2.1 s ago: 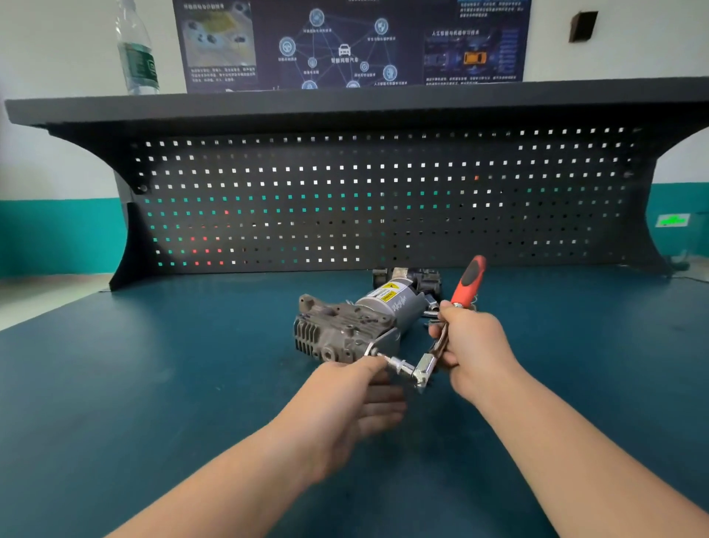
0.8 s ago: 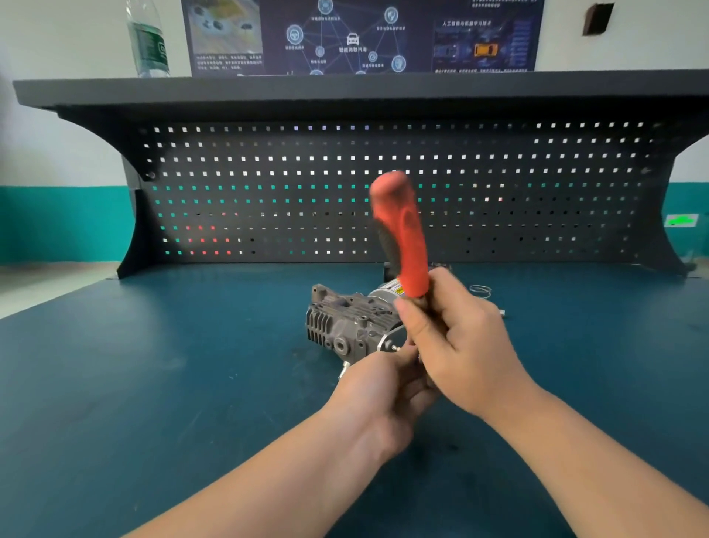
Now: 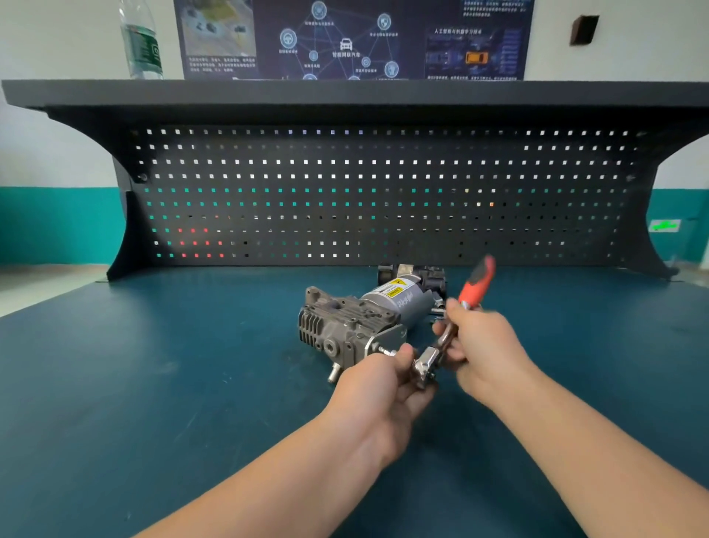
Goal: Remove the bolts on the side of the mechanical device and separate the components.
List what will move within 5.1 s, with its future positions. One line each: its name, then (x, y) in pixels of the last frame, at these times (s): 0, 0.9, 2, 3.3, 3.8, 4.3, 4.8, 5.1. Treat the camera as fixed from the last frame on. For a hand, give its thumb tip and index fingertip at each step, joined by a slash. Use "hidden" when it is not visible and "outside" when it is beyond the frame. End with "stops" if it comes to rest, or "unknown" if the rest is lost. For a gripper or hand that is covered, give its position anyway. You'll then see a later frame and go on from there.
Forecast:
red-handled ratchet wrench: (456, 318) (445, 281) (445, 329) (448, 322) (445, 329) (453, 316) stops
left hand: (417, 355)/(423, 352) (415, 343)/(421, 347) (407, 355)/(409, 352) (408, 347)/(407, 345) (409, 359)/(413, 355) (373, 334)/(391, 343) (377, 334)/(391, 342) (370, 342)/(395, 341)
right hand: (447, 304)/(444, 311) (425, 278)/(426, 297) (437, 313)/(433, 320) (440, 306)/(435, 316) (432, 316)/(429, 327) (441, 303)/(440, 312) (450, 300)/(446, 310) (446, 298)/(442, 306)

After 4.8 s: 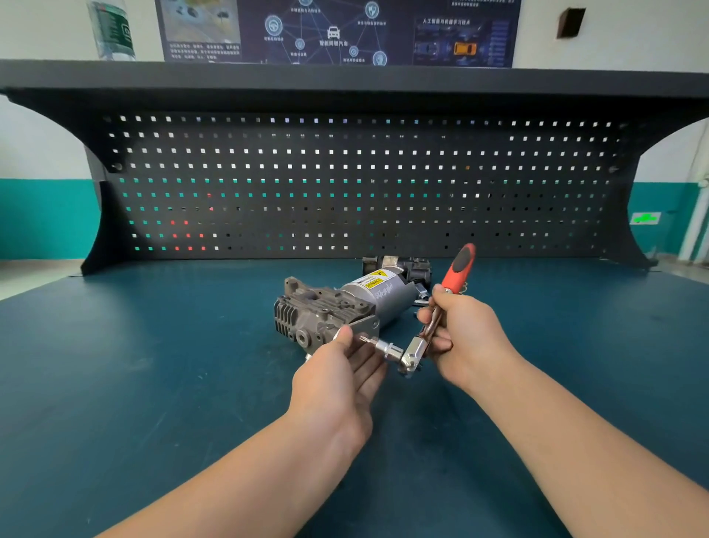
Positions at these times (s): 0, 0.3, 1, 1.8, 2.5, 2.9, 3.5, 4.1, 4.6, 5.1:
red-handled ratchet wrench: (440, 305) (437, 302) (430, 315) (408, 272) (425, 315) (402, 276) (394, 277) (394, 277) (414, 316) (515, 324)
left hand: (356, 326)/(370, 334) (349, 334)/(374, 333) (347, 335)/(372, 330) (382, 345)/(386, 341) (382, 350)/(382, 345) (382, 346)/(384, 345) (378, 343)/(385, 344) (382, 344)/(387, 342) (346, 323)/(360, 333) (339, 325)/(350, 328)
right hand: (431, 290)/(427, 300) (427, 288)/(423, 297) (418, 304)/(415, 312) (385, 272)/(390, 290) (417, 300)/(413, 312) (380, 281)/(381, 296) (369, 287)/(375, 297) (373, 284)/(375, 297) (404, 306)/(398, 316) (505, 308)/(500, 316)

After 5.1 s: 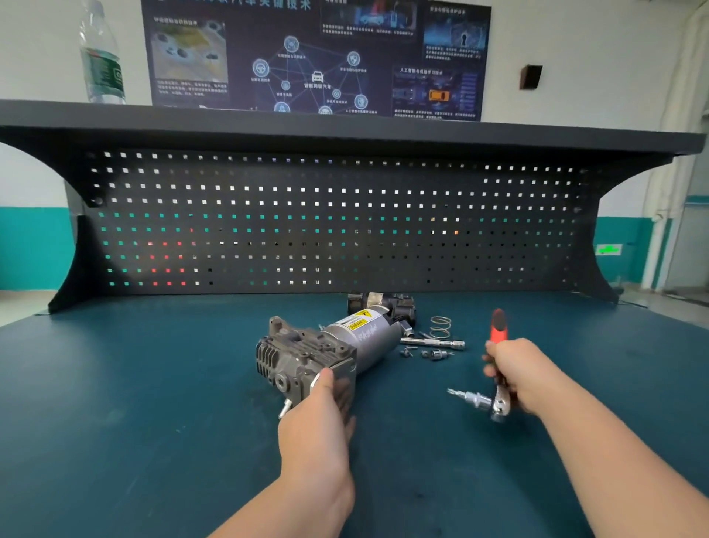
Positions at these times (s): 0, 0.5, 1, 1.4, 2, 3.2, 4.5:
red-handled ratchet wrench: (500, 364) (500, 315) (496, 343) (491, 347) (479, 357) stops
gray air compressor with silver motor: (327, 352) (327, 352) (327, 352) (327, 352) (327, 352) (317, 351) (293, 373)
square metal cover plate: (338, 379) (337, 377) (340, 376) (336, 382) (323, 378) (317, 381) (249, 410)
left hand: (328, 371)/(338, 372) (330, 371)/(350, 370) (328, 371)/(345, 379) (304, 377)/(344, 377) (303, 382)/(336, 372) (291, 361)/(317, 375) (218, 368)/(218, 398)
right hand: (489, 347)/(485, 356) (480, 315)/(498, 322) (495, 355)/(493, 353) (419, 326)/(418, 322) (307, 384)/(322, 388) (325, 308)/(342, 336) (252, 396)/(278, 397)

